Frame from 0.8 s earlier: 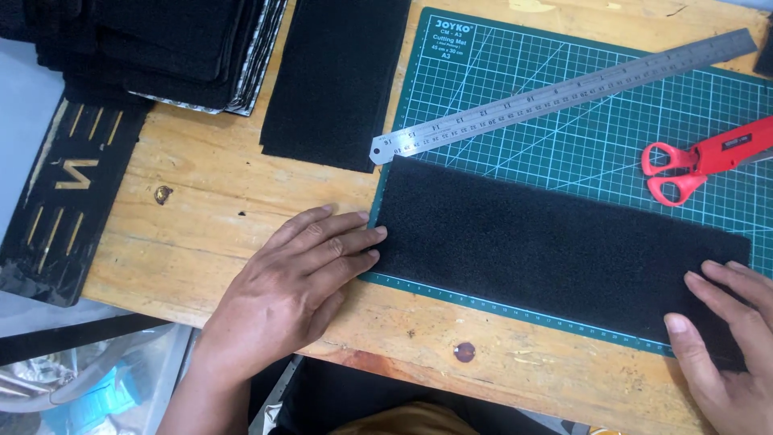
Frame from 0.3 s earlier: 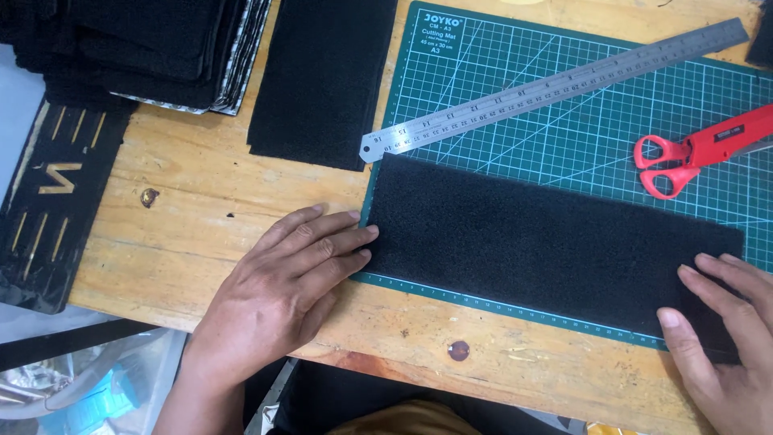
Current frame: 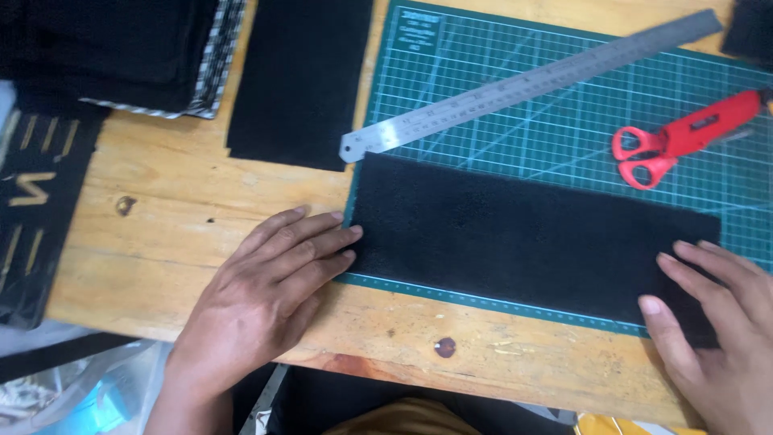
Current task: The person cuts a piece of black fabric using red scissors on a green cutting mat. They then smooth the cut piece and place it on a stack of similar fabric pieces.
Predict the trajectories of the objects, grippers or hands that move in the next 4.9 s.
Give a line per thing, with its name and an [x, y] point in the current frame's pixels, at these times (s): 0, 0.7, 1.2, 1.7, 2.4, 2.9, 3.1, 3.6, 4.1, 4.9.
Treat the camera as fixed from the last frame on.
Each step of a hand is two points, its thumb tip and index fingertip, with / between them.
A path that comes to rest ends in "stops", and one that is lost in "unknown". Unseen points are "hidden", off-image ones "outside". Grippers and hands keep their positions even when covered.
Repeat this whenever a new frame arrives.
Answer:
steel ruler: [531, 86] [531, 86] [531, 86] [531, 86] [531, 86] [531, 86] [531, 86] [531, 86] [532, 77] [514, 72]
left hand: [334, 281]/[354, 263] [341, 290]/[354, 264] [332, 281]/[349, 259] [326, 282]/[344, 257] [291, 266]/[310, 259] [335, 293]/[350, 249] [336, 289]/[348, 248] [318, 277]/[345, 234] [331, 184]/[368, 134] [354, 231]/[376, 181]
right hand: [647, 297]/[664, 260] [659, 297]/[674, 262] [413, 259]/[389, 205] [385, 237]/[364, 187] [384, 242]/[365, 188] [383, 242]/[365, 186] [381, 242]/[365, 188] stops

